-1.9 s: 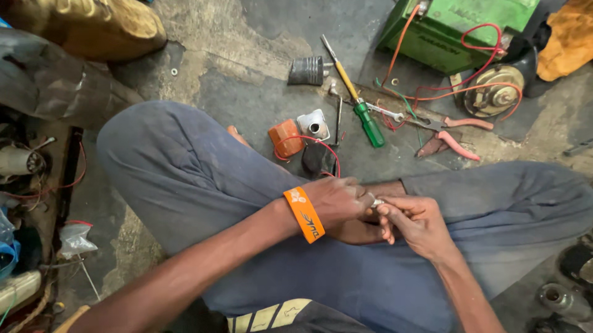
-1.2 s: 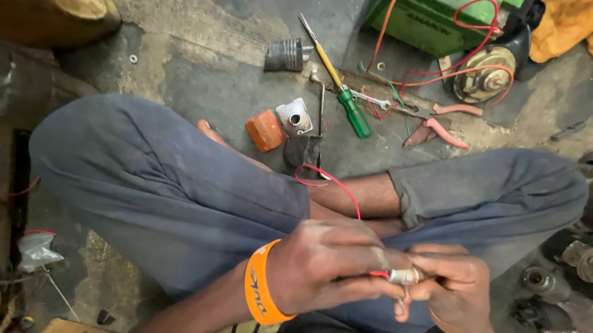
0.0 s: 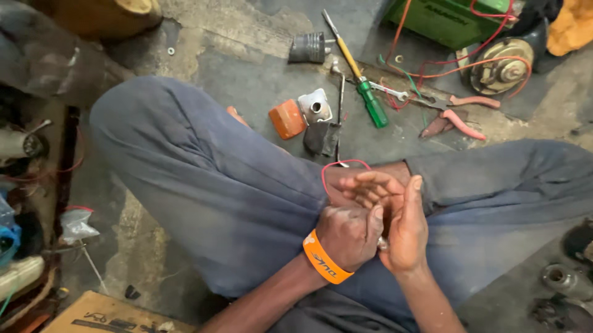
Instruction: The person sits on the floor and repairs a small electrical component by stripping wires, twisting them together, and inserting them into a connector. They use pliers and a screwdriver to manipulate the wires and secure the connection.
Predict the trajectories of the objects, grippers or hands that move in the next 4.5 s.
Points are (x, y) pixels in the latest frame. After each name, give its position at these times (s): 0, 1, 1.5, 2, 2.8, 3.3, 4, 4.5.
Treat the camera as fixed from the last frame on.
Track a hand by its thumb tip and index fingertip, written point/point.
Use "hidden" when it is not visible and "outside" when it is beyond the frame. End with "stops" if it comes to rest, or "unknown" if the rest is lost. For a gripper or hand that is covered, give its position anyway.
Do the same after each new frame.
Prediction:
small bulb in metal socket with red wire: (382, 242) (375, 234) (385, 243) (396, 254) (403, 247) (400, 210) (385, 192) (420, 203)
orange cloth: (572, 26) (572, 26) (572, 26) (572, 26) (572, 26) outside outside (570, 258)
left hand: (381, 211)/(372, 232) (373, 209)/(373, 214) (381, 216)/(381, 218) (384, 254)/(390, 246) (388, 255)/(390, 243) (397, 222)/(391, 206) (378, 201)/(386, 184) (405, 220)/(405, 195)
right hand: (422, 183)/(362, 183) (417, 190)/(367, 214) (417, 188)/(379, 217) (451, 198)/(390, 225) (497, 170)/(544, 151) (522, 82)/(554, 62) outside (582, 227)/(550, 193)

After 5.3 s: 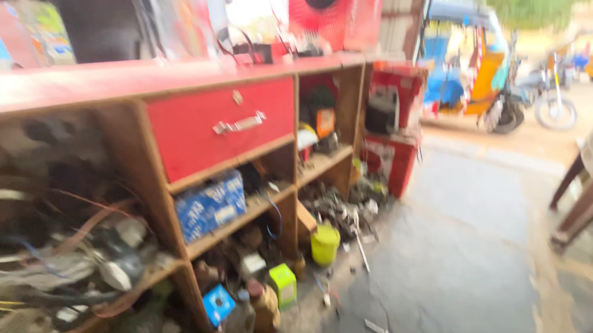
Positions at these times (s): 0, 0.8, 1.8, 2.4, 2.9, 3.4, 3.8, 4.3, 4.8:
orange cloth: hidden hidden outside outside outside outside outside outside (437, 330)
left hand: (414, 326)/(411, 315) outside outside outside outside outside outside outside (398, 307)/outside
right hand: (412, 289)/(406, 279) (433, 297)/(427, 295) outside outside outside outside outside outside outside

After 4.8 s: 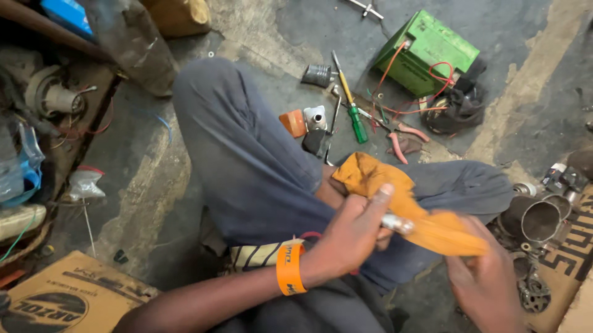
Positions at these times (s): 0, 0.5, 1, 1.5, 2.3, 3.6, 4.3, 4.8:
small bulb in metal socket with red wire: (397, 224) (363, 141) (341, 88) stops
orange cloth: (408, 203) (361, 202) (361, 202) (361, 202) (361, 202) (431, 208) (449, 95) (449, 95)
black cloth: (459, 102) (459, 102) (503, 129) (427, 153) (434, 190) (453, 36) stops
left hand: (390, 187)/(384, 233) (396, 121)/(373, 127) (418, 155)/(418, 135) (446, 187)/(452, 165) (474, 223)/(483, 218) (402, 196)/(391, 178) (211, 197)/(188, 172) (209, 240)/(194, 212)
right hand: (446, 250)/(447, 225) (446, 162)/(468, 145) (525, 171)/(535, 155) (463, 151)/(460, 160) (515, 199)/(521, 184) (435, 186)/(416, 183) (424, 137)/(427, 131) (400, 171)/(403, 155)

